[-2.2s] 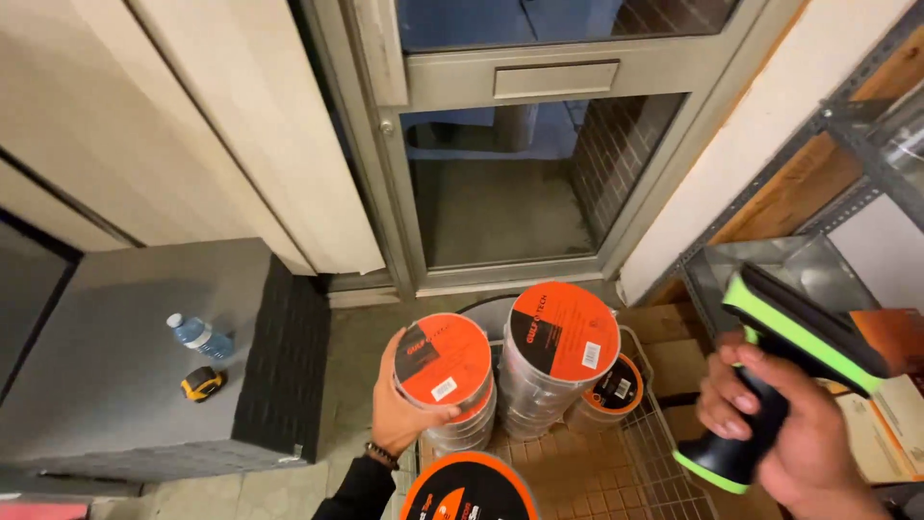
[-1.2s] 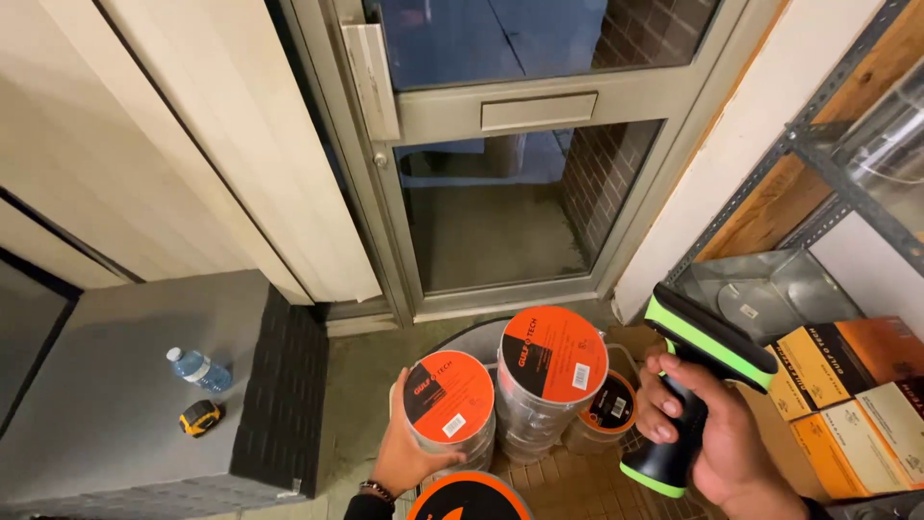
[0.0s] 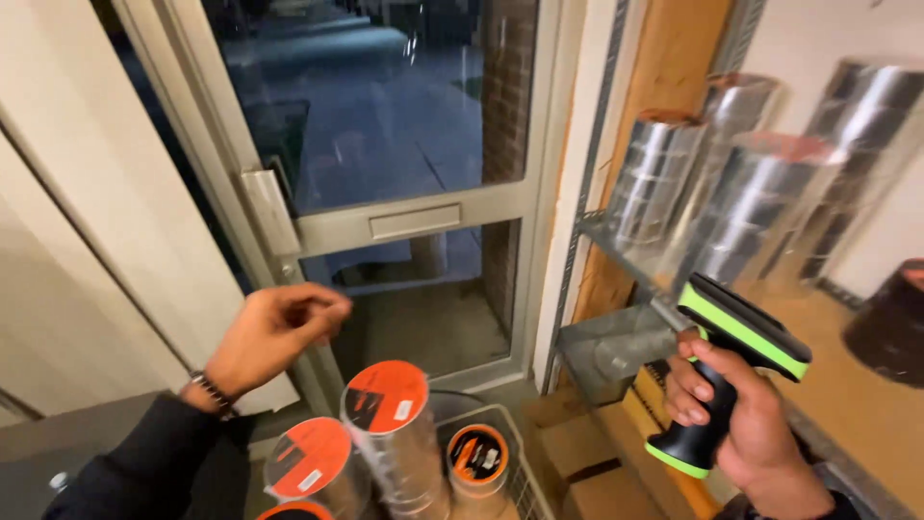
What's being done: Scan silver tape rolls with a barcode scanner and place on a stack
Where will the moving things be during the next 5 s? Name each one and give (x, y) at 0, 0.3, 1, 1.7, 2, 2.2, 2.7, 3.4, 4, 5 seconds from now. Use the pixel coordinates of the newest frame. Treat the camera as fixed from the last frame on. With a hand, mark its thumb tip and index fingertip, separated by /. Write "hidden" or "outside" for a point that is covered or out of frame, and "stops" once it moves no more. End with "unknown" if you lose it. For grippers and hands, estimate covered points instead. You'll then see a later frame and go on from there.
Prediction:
black and green barcode scanner: (729, 361) outside outside outside outside outside outside outside (746, 303) (497, 357)
silver tape roll with orange label: (783, 162) (783, 162) (796, 155) (794, 158) (846, 171) (847, 215) (804, 225) (745, 191) (485, 220) (286, 426)
left hand: (341, 308)/(349, 310) (536, 253)/(527, 273) (829, 185)/(711, 140) (829, 179)/(752, 140) (846, 214)/(814, 121) (838, 269)/(845, 162) (798, 282)/(794, 183) (769, 247)/(697, 149) (502, 292)/(439, 159) (295, 465)/(275, 396)
right hand: (695, 349)/(687, 359) (906, 334)/(895, 341) outside outside outside outside outside outside (719, 299)/(706, 310) (475, 355)/(475, 366)

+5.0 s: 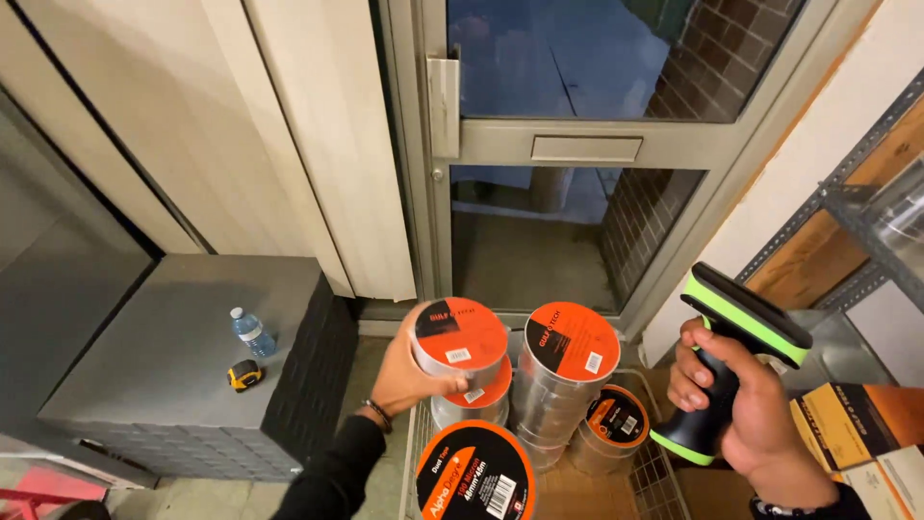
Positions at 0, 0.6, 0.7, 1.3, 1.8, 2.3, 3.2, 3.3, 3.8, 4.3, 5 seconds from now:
black and green barcode scanner: (732, 347) (706, 339) (701, 344) (695, 348) (769, 360) outside outside outside outside outside outside
silver tape roll with orange label: (459, 342) (474, 361) (473, 365) (471, 366) (480, 361) stops
left hand: (466, 384)/(445, 307) (481, 406)/(450, 331) (481, 411)/(448, 334) (466, 412)/(440, 331) (457, 311)/(460, 314) (693, 299)/(629, 301) outside outside outside outside outside
right hand: (701, 335)/(693, 348) (675, 333)/(667, 345) (668, 335)/(661, 344) (663, 338)/(658, 353) (734, 345)/(733, 359) outside outside outside outside outside outside

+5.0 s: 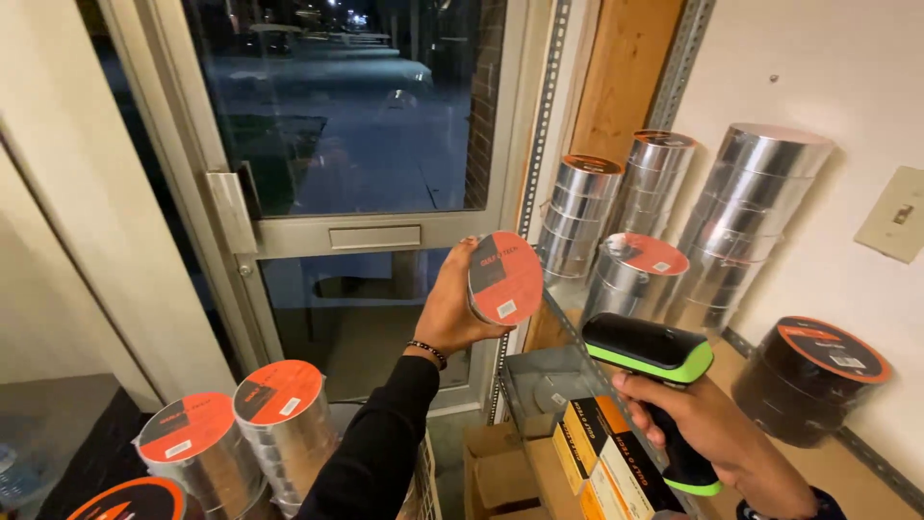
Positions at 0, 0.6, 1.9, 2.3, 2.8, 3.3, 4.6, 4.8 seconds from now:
black and green barcode scanner: (654, 376) (667, 342) (396, 364) (341, 383) (329, 396) (335, 394) (762, 375) (796, 376)
silver tape roll with orange label: (504, 279) (477, 268) (159, 345) (171, 404) (186, 420) (182, 418) stops
left hand: (510, 329)/(476, 243) (495, 310)/(443, 230) (161, 377)/(149, 317) (166, 436)/(159, 381) (178, 464)/(167, 396) (147, 411)/(165, 386) (515, 319)/(505, 328) (586, 288)/(575, 277)
right hand: (617, 384)/(616, 395) (635, 332)/(632, 339) (377, 356)/(374, 367) (322, 380)/(324, 392) (311, 392)/(310, 403) (318, 386)/(319, 398) (726, 360)/(715, 369) (764, 348)/(754, 357)

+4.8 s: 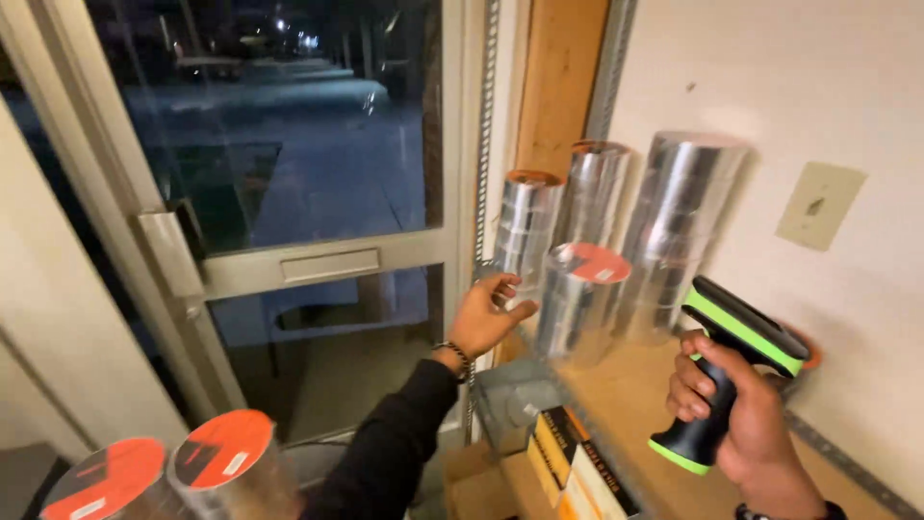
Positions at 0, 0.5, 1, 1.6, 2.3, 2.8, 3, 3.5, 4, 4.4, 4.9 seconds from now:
black and green barcode scanner: (731, 361) (764, 344) (776, 346) (657, 381) (577, 397) (639, 356) (612, 354) (475, 371) (392, 413) (378, 415) (358, 424)
silver tape roll with orange label: (588, 276) (591, 263) (591, 266) (486, 293) (422, 299) (379, 295) (354, 300) (132, 366) (77, 440) (107, 455) (115, 463)
left hand: (535, 296)/(526, 285) (627, 292)/(553, 251) (625, 287)/(569, 253) (497, 348)/(457, 255) (436, 356)/(392, 259) (400, 347)/(350, 259) (366, 349)/(320, 270) (139, 417)/(126, 334) (77, 484)/(56, 417) (102, 498)/(75, 434) (115, 507)/(78, 445)
right hand: (700, 337)/(693, 347) (731, 330)/(720, 340) (741, 336)/(735, 347) (619, 394)/(617, 410) (539, 412)/(557, 443) (608, 348)/(601, 358) (587, 344)/(584, 357) (454, 370)/(444, 380) (371, 416)/(368, 426) (356, 426)/(353, 435) (336, 427)/(337, 436)

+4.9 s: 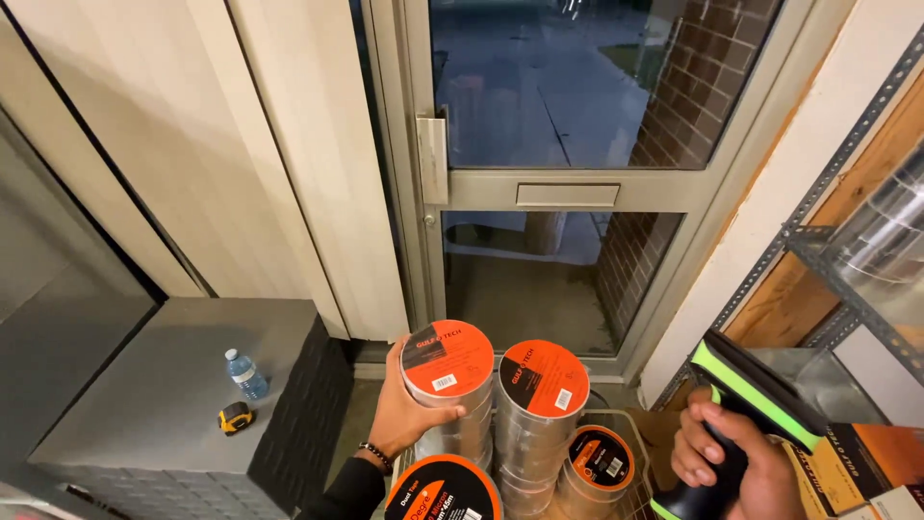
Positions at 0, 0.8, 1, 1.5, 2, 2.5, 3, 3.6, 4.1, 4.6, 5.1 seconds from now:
black and green barcode scanner: (744, 419) (777, 423) (789, 423) (860, 453) outside outside outside outside outside outside outside
left hand: (462, 411)/(413, 338) (399, 339)/(411, 327) (396, 332)/(410, 326) (441, 311)/(440, 296) (582, 300)/(583, 288) outside outside outside outside outside outside
right hand: (706, 411)/(704, 421) (728, 411)/(741, 434) (742, 415)/(755, 436) (810, 439)/(817, 460) outside outside outside outside outside outside outside

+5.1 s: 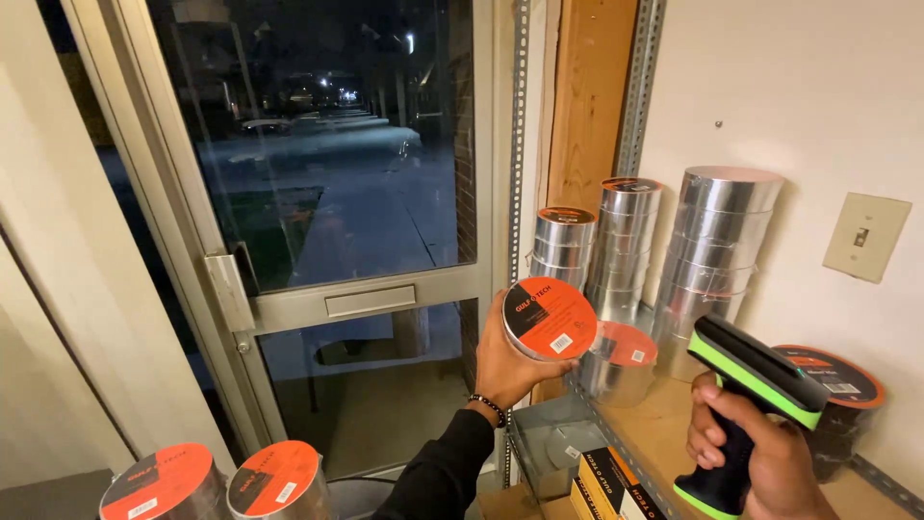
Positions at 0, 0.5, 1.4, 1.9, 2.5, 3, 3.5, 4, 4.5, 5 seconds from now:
black and green barcode scanner: (745, 404) (669, 395) (494, 394) (492, 397) (494, 402) (493, 406) (480, 410) (473, 412) (603, 422) (774, 448)
silver tape roll with orange label: (549, 322) (481, 329) (264, 461) (262, 472) stops
left hand: (575, 365)/(519, 288) (504, 364)/(454, 304) (309, 470)/(231, 450) (305, 469)/(214, 473) (315, 471)/(211, 483) (320, 463)/(216, 484) (311, 470)/(217, 476) (311, 456)/(306, 469) (491, 420)/(455, 448) (641, 386)/(580, 343)
right hand: (701, 394)/(703, 408) (639, 390)/(632, 390) (470, 395)/(470, 405) (464, 399)/(468, 413) (468, 402)/(470, 412) (466, 410)/(471, 416) (455, 413)/(460, 419) (447, 413)/(459, 427) (573, 421)/(580, 434) (733, 434)/(734, 444)

